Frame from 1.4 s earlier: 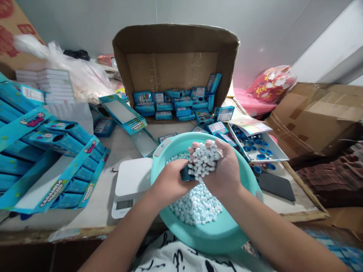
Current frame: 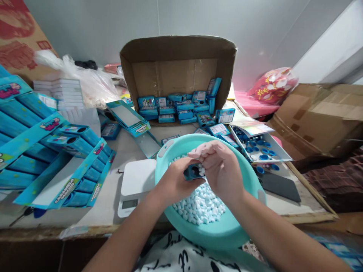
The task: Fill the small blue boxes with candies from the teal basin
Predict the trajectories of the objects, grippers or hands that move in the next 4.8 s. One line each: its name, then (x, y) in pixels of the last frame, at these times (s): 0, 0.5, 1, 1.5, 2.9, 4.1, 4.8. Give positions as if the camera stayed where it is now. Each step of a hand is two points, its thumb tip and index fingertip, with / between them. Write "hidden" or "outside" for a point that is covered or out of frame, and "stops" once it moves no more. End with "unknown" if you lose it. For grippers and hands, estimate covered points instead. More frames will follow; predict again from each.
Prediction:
small blue candy box: (193, 172) (187, 162) (183, 162) (182, 164) (165, 152) (177, 155) (171, 151)
handful of white and blue candies: (201, 169) (195, 157) (189, 157) hidden hidden hidden hidden
left hand: (205, 180)/(205, 164) (196, 166)/(190, 151) (191, 165)/(189, 150) (191, 165)/(194, 153) (173, 153)/(161, 142) (185, 160)/(177, 146) (179, 154)/(168, 141)
right hand: (214, 145)/(207, 153) (203, 147)/(197, 141) (194, 152)/(190, 153) (187, 158)/(183, 162) (177, 216)/(167, 179) (211, 204)/(198, 206) unknown

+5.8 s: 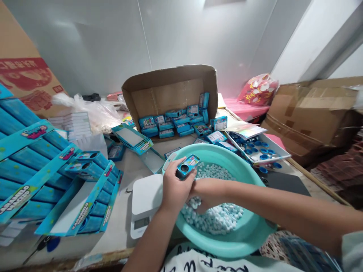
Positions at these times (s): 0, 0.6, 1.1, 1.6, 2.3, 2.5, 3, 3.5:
small blue candy box: (188, 166) (194, 180) (192, 178) (183, 174) (185, 173) (186, 174) (185, 171) (186, 171)
handful of white and blue candies: (195, 202) (200, 165) (197, 174) (200, 178) hidden hidden hidden hidden
left hand: (194, 170)/(188, 158) (204, 183)/(204, 174) (200, 182)/(203, 171) (191, 175)/(193, 163) (192, 175)/(193, 161) (190, 179)/(193, 161) (194, 171)/(189, 160) (195, 171)/(187, 174)
right hand: (200, 213)/(188, 207) (193, 154)/(196, 152) (195, 156)/(196, 158) (191, 177)/(186, 179) (194, 176)/(187, 174) (193, 180)/(198, 180) (194, 171)/(192, 168) (197, 170)/(189, 162)

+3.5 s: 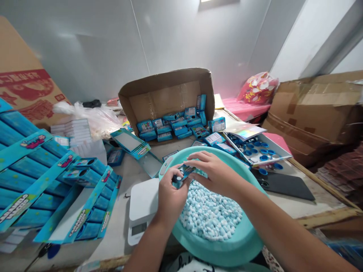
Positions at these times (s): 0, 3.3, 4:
small blue candy box: (183, 175) (136, 190) (136, 190)
left hand: (189, 176)/(181, 178) (115, 235)/(105, 232) (123, 223)/(108, 218)
right hand: (191, 174)/(183, 167) (189, 201)/(189, 204) (203, 222)/(196, 211)

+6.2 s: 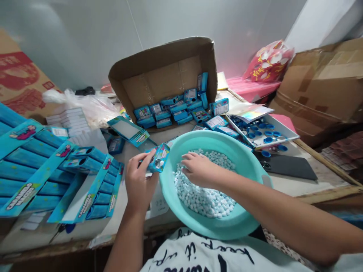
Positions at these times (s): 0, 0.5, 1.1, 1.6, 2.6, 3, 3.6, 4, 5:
small blue candy box: (159, 158) (137, 179) (139, 179) (139, 179) (132, 180) (134, 169) (168, 150) (169, 159) (140, 175)
left hand: (155, 164)/(156, 150) (143, 182)/(132, 173) (180, 224)/(180, 229) unknown
right hand: (182, 168)/(183, 172) (198, 193)/(193, 181) (200, 194)/(195, 183) (201, 194)/(195, 183) (200, 193)/(195, 184) (189, 183)/(188, 177) (190, 172)/(190, 169) (190, 172)/(193, 171) unknown

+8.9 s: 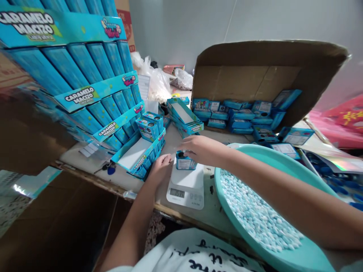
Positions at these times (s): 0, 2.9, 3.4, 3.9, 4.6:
small blue candy box: (186, 160) (143, 133) (141, 135) hidden hidden
teal basin of candies: (275, 208) hidden hidden (259, 210) (256, 205)
left hand: (170, 155)/(173, 157) (157, 145)/(151, 136) (151, 150)/(128, 132) (190, 146)/(183, 137) (234, 167)/(232, 160)

